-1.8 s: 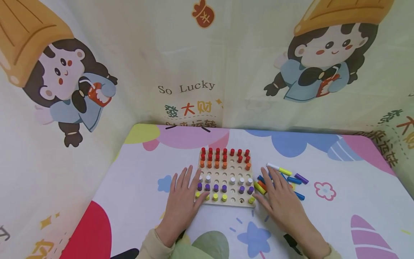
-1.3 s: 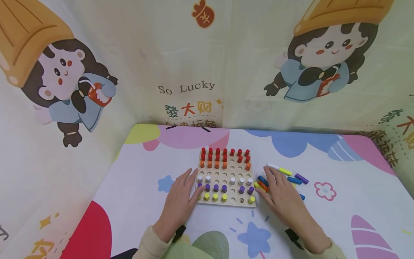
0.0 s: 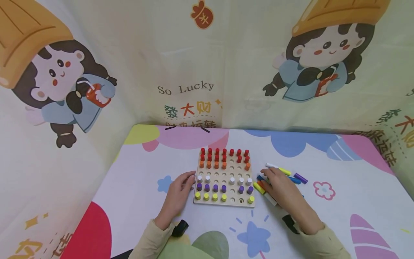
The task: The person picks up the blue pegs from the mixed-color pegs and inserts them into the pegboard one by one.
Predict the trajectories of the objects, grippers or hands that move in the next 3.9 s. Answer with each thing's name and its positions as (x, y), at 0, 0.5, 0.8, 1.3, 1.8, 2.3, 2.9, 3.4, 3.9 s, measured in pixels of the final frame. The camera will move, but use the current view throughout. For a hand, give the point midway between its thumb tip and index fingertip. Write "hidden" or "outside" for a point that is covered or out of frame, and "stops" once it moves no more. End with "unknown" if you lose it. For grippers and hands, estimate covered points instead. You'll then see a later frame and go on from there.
blue wooden peg: (260, 178) (260, 178) (260, 177) (261, 177) (261, 177) (261, 174) (261, 172) (260, 171) (256, 169)
right hand: (262, 180) (261, 180) (260, 180) (259, 181) (259, 182) (259, 179) (259, 177) (257, 176) (253, 173)

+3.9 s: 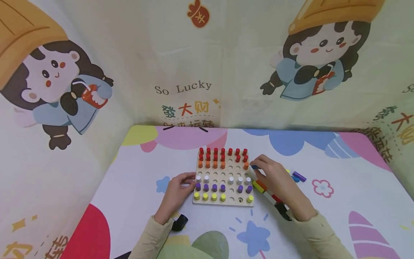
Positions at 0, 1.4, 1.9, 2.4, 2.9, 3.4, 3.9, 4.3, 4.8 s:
blue wooden peg: (255, 168) (242, 163) (238, 164) (232, 166) (224, 167) (217, 166) (213, 168) (207, 169) (203, 170)
right hand: (252, 172) (240, 167) (236, 166) (230, 168) (224, 169) (216, 169) (211, 171) (205, 174) (200, 174)

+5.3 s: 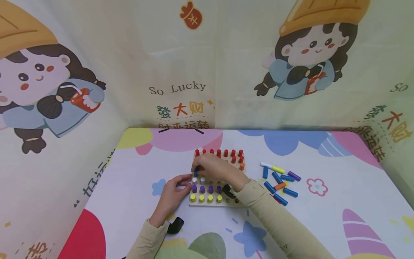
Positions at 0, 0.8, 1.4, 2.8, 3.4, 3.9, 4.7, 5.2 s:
right hand: (193, 177) (192, 178) (191, 177) (208, 177) (216, 176) (226, 175) (241, 171) (249, 170)

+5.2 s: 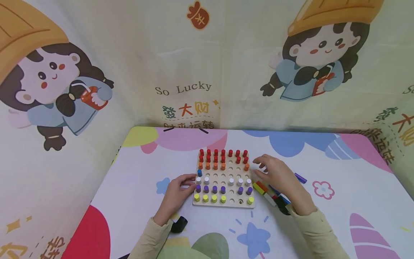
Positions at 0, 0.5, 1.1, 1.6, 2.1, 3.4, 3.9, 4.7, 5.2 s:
blue wooden peg: (271, 172) (271, 172) (271, 172) (270, 171) (269, 170) (268, 170) (266, 168) (261, 166) (255, 165)
right hand: (254, 171) (260, 171) (266, 171) (268, 173) (267, 173) (266, 174) (263, 173) (259, 167) (253, 166)

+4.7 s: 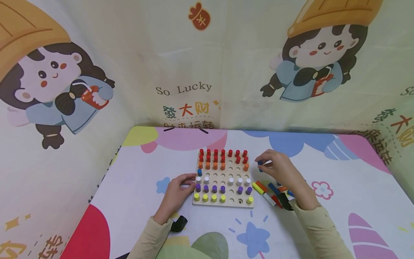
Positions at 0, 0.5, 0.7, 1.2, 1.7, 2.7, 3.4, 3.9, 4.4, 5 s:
blue wooden peg: (261, 165) (255, 165) (253, 165) (246, 165) (238, 165) (224, 167) (218, 169) (215, 169) (212, 168) (209, 169)
right hand: (258, 167) (253, 166) (251, 166) (243, 166) (236, 167) (221, 170) (215, 172) (212, 171) (208, 170) (204, 171)

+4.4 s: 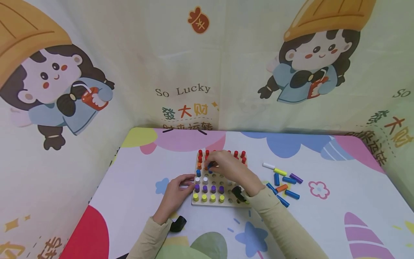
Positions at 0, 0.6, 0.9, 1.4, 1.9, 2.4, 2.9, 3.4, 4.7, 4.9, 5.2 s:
right hand: (206, 171) (203, 172) (202, 173) (201, 174) (201, 176) (202, 177) (203, 177) (206, 177) (225, 178) (229, 179) (235, 179)

